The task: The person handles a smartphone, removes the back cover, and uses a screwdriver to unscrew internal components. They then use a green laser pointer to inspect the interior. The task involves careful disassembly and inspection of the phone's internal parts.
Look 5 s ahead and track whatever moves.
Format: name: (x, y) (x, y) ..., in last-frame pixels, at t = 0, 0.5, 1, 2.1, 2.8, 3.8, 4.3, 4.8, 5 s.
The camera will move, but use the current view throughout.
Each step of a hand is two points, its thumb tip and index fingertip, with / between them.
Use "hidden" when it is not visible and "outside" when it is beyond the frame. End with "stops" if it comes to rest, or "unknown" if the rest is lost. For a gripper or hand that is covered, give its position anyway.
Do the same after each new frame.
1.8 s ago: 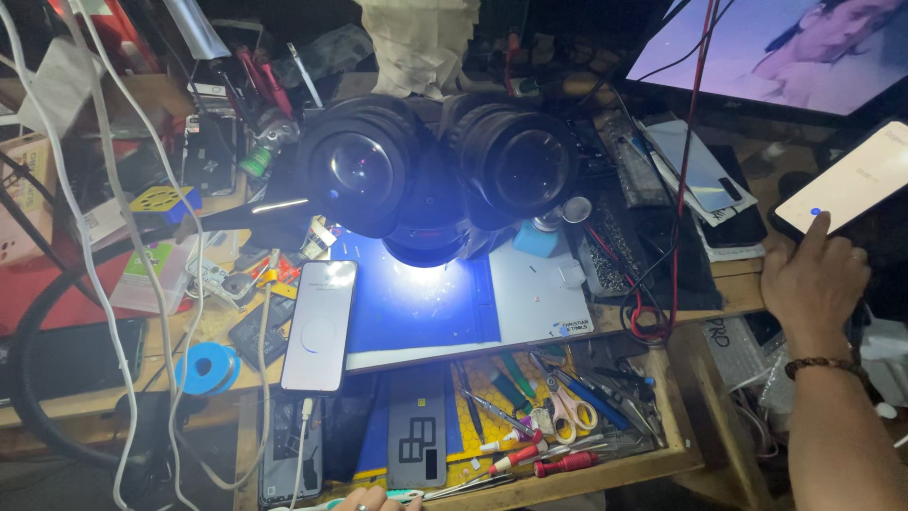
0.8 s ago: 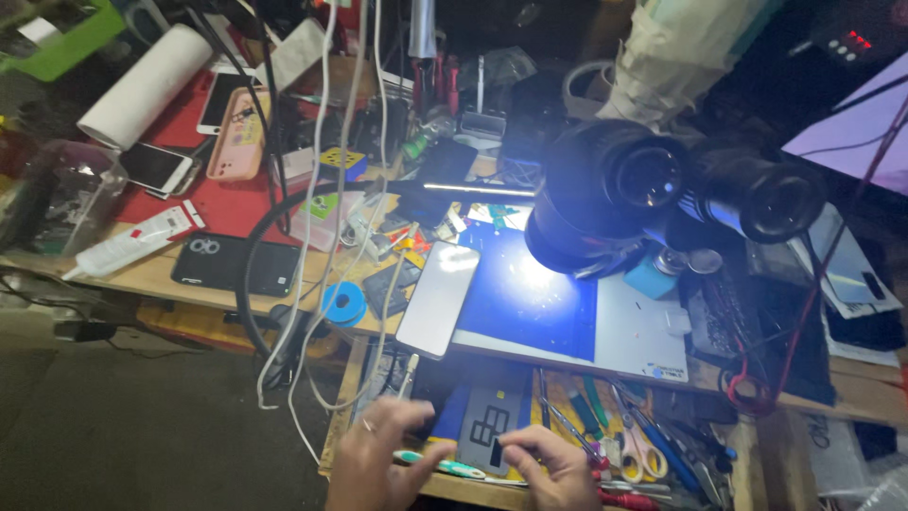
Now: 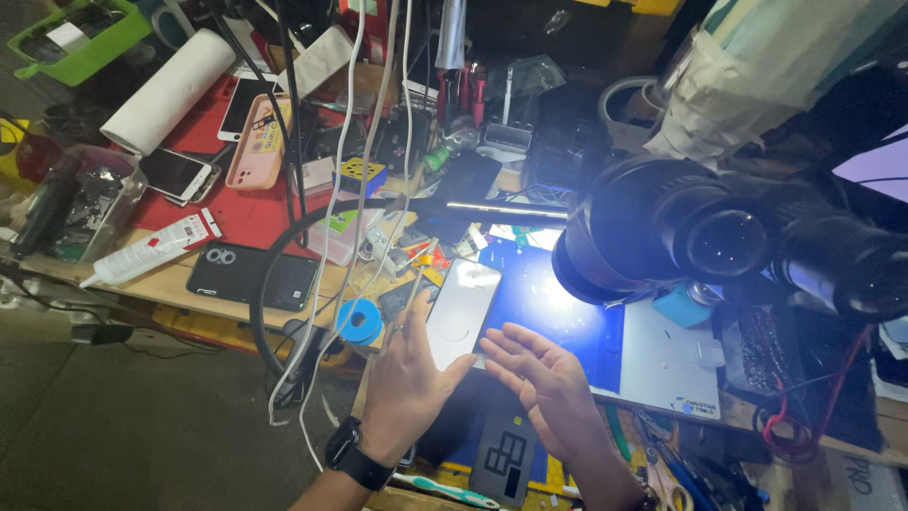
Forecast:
smartphone with white screen: (460, 312) (466, 309) (462, 309) (404, 379) (170, 276) (254, 252) (257, 261) stops
white charging cable: hidden hidden (395, 457) hidden (159, 491) (208, 440) (218, 420) stops
left hand: (470, 360)/(421, 291) (475, 357)/(430, 284) (476, 359)/(430, 286) (421, 447)/(357, 356) (217, 323)/(165, 269) (275, 283)/(221, 238) (165, 300)/(127, 264) (471, 290)/(447, 249) (476, 232)/(449, 206)
right hand: (514, 350)/(505, 330) (504, 341)/(496, 318) (482, 335)/(478, 307) (430, 431)/(426, 374) (524, 454)/(520, 402) (605, 481)/(611, 446) (570, 498)/(576, 475) (560, 501)/(567, 494) (561, 499)/(568, 493)

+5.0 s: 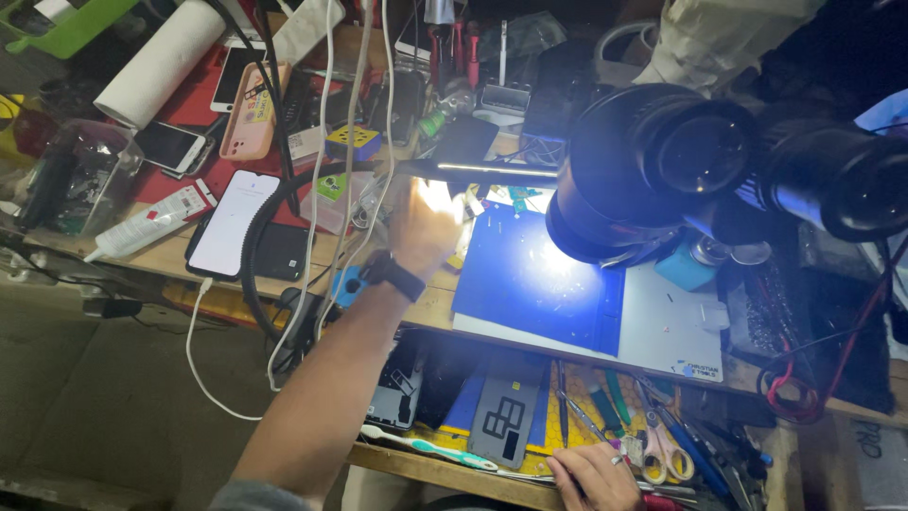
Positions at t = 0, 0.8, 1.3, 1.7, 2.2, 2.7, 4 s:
black smartphone with exposed battery: (460, 149) (462, 148) (454, 163) (460, 250) (512, 340) (534, 365) (536, 348)
beige charging cable: (387, 339) (387, 339) (387, 339) (362, 385) (323, 455) (327, 440) (328, 437)
left hand: (465, 192)/(437, 167) (495, 177)/(469, 159) (480, 210)/(433, 177) (472, 300)/(430, 234) (513, 398)/(473, 316) (538, 423)/(491, 349) (488, 433)/(468, 408)
right hand: (553, 457)/(560, 452) (553, 458)/(562, 449) (556, 457)/(565, 448) (564, 452)/(571, 439) (546, 410)/(536, 384) (573, 397)/(553, 379) (525, 364)/(524, 335)

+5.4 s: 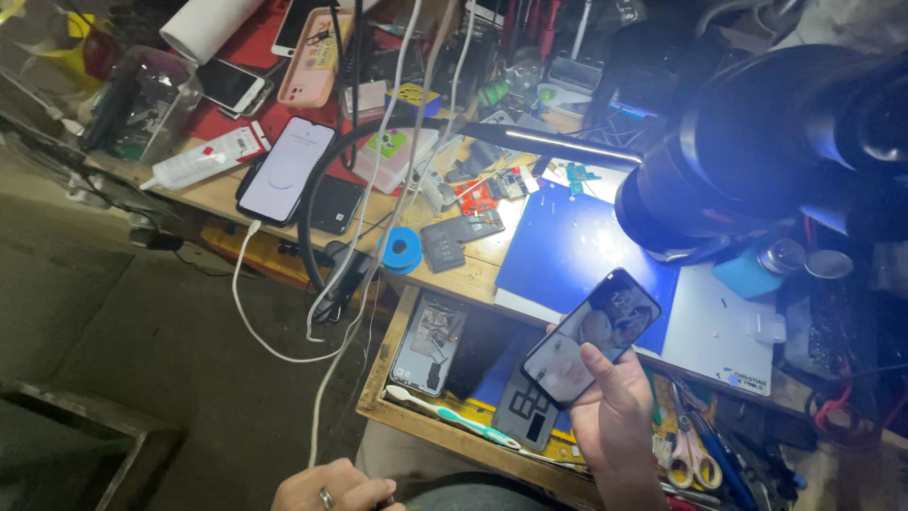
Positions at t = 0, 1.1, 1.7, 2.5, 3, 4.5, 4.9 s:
black smartphone with exposed battery: (592, 336) (570, 350) (567, 369) (580, 367) (578, 368) (570, 363) (579, 366)
beige charging cable: (315, 419) (356, 326) stops
left hand: (403, 493)/(382, 484) (356, 445)/(379, 418) (497, 379)/(508, 348) (541, 358)/(564, 339) (538, 359)/(561, 342) (581, 427)/(547, 335) (585, 432)/(550, 332)
right hand: (591, 348)/(586, 317) (561, 406)/(567, 324) (612, 355)/(576, 335) (572, 406)/(583, 345) (570, 406)/(582, 346) (612, 382)/(581, 343) (628, 380)/(587, 341)

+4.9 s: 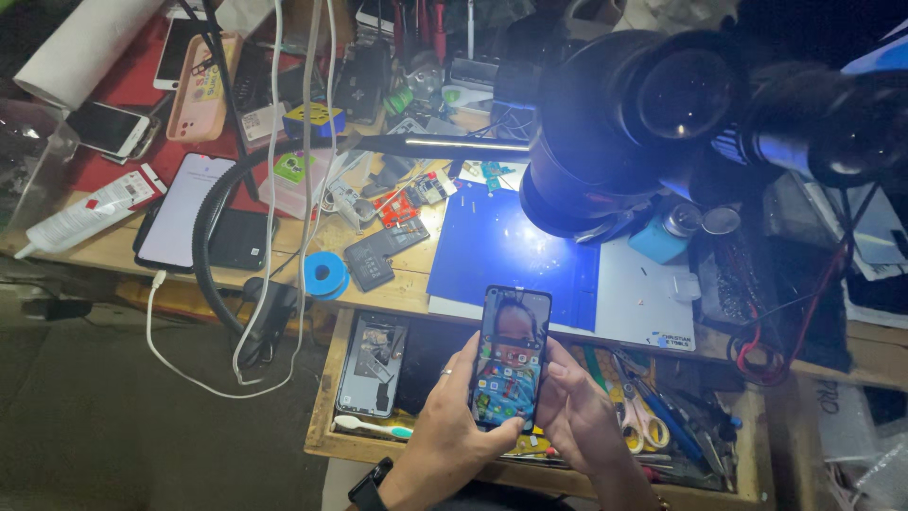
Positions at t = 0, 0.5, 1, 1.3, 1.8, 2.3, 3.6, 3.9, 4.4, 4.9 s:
black smartphone with exposed battery: (509, 359) (496, 368) (478, 384) (471, 389) (451, 388) (352, 373) (410, 393) stops
silver phone midframe: (423, 132) (423, 132) (423, 132) (423, 132) (423, 132) (423, 132) (423, 132) (423, 132) (423, 132) (402, 187)
left hand: (522, 423)/(478, 330) (525, 409)/(477, 338) (461, 399)/(500, 367) (449, 398)/(497, 373) (431, 403)/(475, 364) (319, 399)/(375, 343) (382, 417)/(438, 366) (383, 411)/(437, 367) (386, 409)/(437, 364) (381, 425)/(437, 371)
right hand: (556, 364)/(517, 332) (531, 388)/(513, 346) (521, 397)/(520, 364) (518, 383)/(508, 356) (530, 387)/(526, 362) (490, 493)/(499, 460) (407, 257)/(405, 250) (365, 219)/(359, 205) (384, 224)/(366, 211) (407, 251)/(386, 231)

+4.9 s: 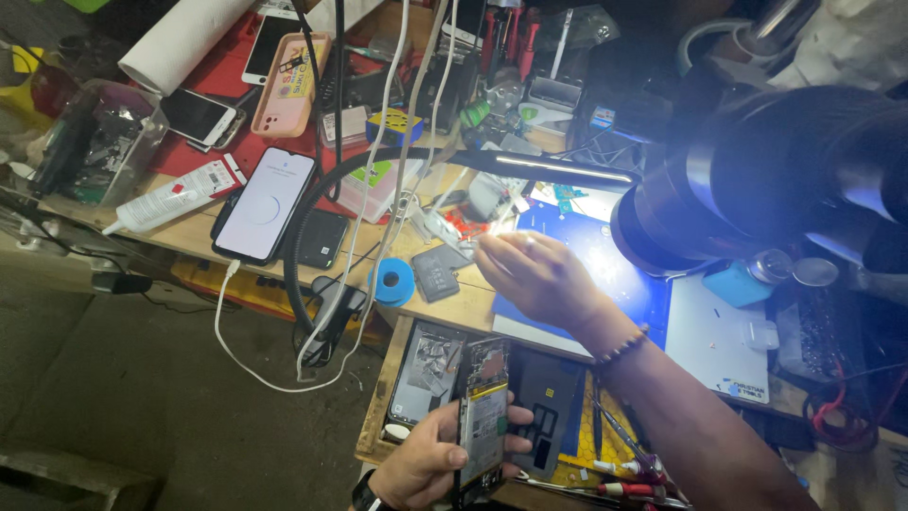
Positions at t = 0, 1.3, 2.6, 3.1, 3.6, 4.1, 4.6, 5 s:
black smartphone with exposed battery: (484, 420) (552, 424) (547, 432) (537, 427) (543, 424) (549, 424) (552, 430) (558, 428)
silver phone midframe: (480, 203) (589, 349) (589, 352) (602, 369) (581, 407) (564, 417) (555, 421) (550, 421)
left hand: (463, 450)/(507, 396) (541, 456)/(564, 403) (539, 457)/(563, 410) (532, 453)/(548, 407) (540, 447)/(555, 403) (550, 453)/(562, 405) (556, 459)/(566, 411) (565, 462)/(563, 405)
right hand: (495, 273)/(479, 251) (651, 408)/(644, 388) (621, 404)/(633, 393) (641, 430)/(633, 407) (619, 472)/(613, 445) (589, 484)/(591, 448) (567, 489)/(578, 429) (555, 492)/(569, 426)

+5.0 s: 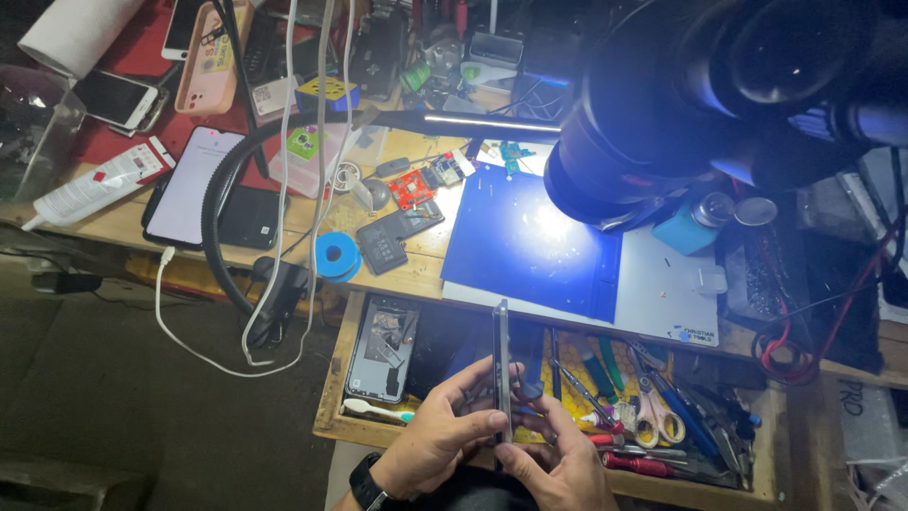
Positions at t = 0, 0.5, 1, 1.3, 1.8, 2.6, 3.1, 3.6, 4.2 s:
black smartphone with exposed battery: (499, 383) (503, 384) (498, 383) (499, 386) (501, 381) (495, 381) (498, 378) (493, 368) (491, 366)
left hand: (502, 414)/(508, 361) (505, 417)/(509, 360) (501, 412)/(500, 359) (506, 411)/(501, 362) (506, 410)/(503, 359) (503, 400)/(501, 353) (504, 400)/(499, 351) (500, 388)/(489, 343) (498, 383)/(480, 339)
right hand: (502, 445)/(520, 382) (507, 448)/(518, 385) (511, 447)/(524, 385) (513, 449)/(525, 386) (514, 448)/(517, 389) (526, 449)/(521, 392) (521, 445)/(522, 388) (525, 449)/(527, 411) (521, 444)/(529, 416)

